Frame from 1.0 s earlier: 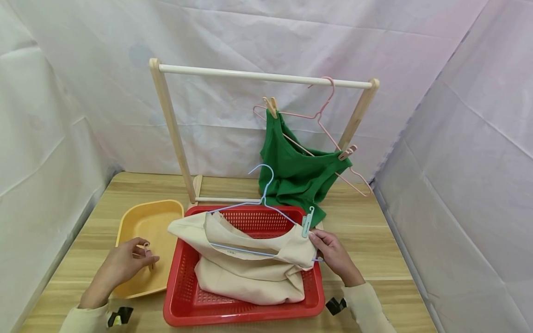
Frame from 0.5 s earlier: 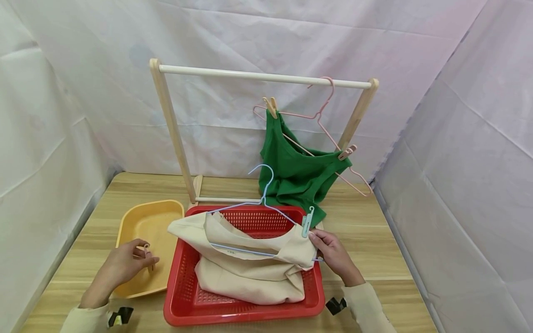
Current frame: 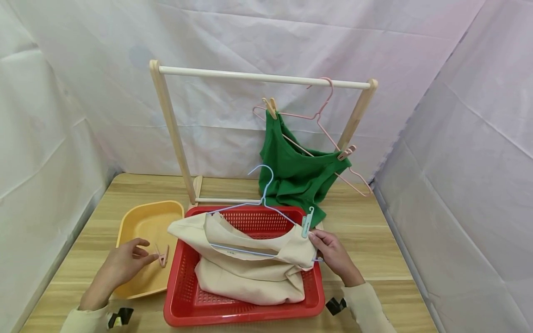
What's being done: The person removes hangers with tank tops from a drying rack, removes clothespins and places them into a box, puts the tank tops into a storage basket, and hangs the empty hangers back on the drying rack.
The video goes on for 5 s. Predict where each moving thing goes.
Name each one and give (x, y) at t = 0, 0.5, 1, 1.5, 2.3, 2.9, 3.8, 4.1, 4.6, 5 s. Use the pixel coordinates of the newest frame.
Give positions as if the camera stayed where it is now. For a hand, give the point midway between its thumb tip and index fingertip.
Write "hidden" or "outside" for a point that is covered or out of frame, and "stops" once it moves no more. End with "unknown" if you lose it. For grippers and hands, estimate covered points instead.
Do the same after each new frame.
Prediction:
blue wire hanger: (259, 227) (258, 227) (258, 229) (258, 230) (256, 235) stops
left hand: (150, 252) (150, 239) (155, 231) (164, 225) (181, 236) (186, 247) (188, 250) (190, 249) stops

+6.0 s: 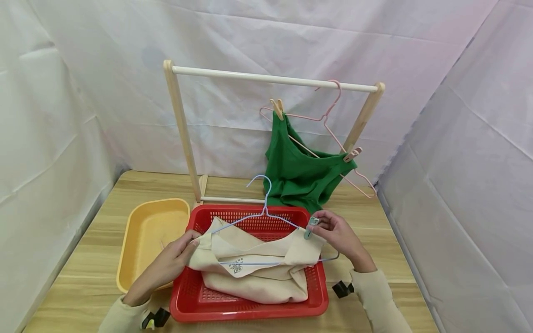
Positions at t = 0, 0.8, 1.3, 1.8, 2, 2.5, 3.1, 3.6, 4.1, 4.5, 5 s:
teal clothespin: (311, 227) (311, 225) (310, 224) (309, 225) (309, 225) (309, 226) (311, 224) (312, 221) (311, 218) (306, 216) (295, 216)
right hand: (310, 224) (310, 223) (308, 224) (308, 225) (309, 226) (308, 226) (310, 224) (312, 221) (312, 217) (307, 214) (295, 215)

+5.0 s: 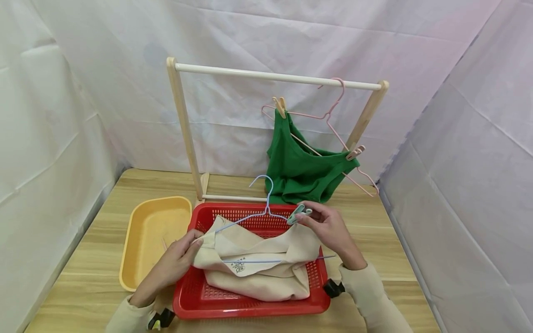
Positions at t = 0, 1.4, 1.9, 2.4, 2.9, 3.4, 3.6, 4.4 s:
teal clothespin: (298, 215) (242, 222) (220, 228) (210, 223) (202, 216) (198, 211) (196, 210) (185, 213)
beige tank top: (257, 262) (255, 264) (254, 265) (254, 266) (252, 266) (251, 264) (249, 264) (251, 272)
right hand: (297, 214) (243, 226) (222, 232) (212, 224) (203, 215) (197, 210) (194, 209) (184, 212)

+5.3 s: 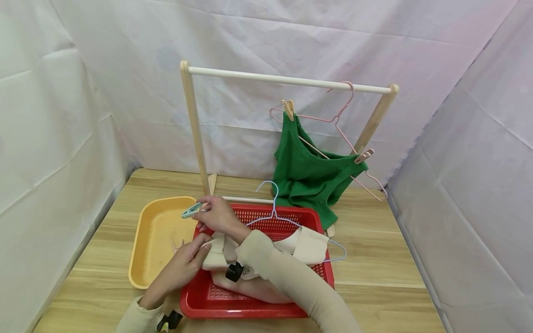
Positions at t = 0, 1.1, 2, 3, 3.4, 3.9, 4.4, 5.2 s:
teal clothespin: (193, 211) (193, 218) (191, 229) stops
beige tank top: (257, 277) (258, 279) (258, 270) (261, 264) stops
right hand: (191, 210) (188, 220) (198, 213) (245, 209) (272, 204) (277, 217) (278, 221) (290, 219)

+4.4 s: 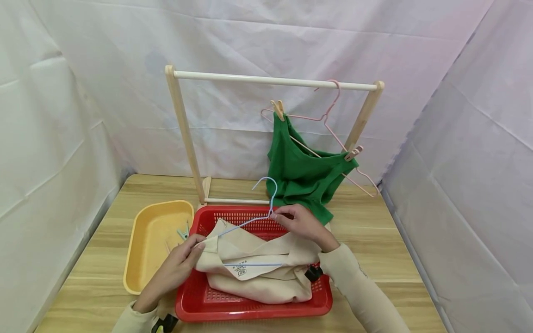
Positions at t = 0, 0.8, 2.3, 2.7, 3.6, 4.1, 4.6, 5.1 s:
blue wire hanger: (268, 239) (275, 236) (285, 217) (280, 213) (272, 203) (269, 197) (268, 190) (268, 181)
right hand: (271, 221) (283, 218) (296, 203) (292, 199) (287, 192) (285, 188) (284, 183) (285, 176)

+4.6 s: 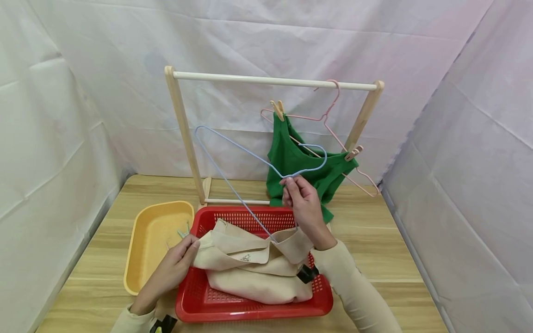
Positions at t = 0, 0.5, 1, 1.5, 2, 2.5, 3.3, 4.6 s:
blue wire hanger: (268, 191) (267, 181) (271, 170) (272, 170) (272, 173) (266, 171) (262, 173) (251, 148)
left hand: (198, 249) (203, 251) (207, 250) (199, 245) (193, 245) (187, 246) (191, 248) (191, 248)
right hand: (284, 183) (284, 177) (291, 168) (296, 167) (292, 170) (282, 165) (262, 158) (247, 125)

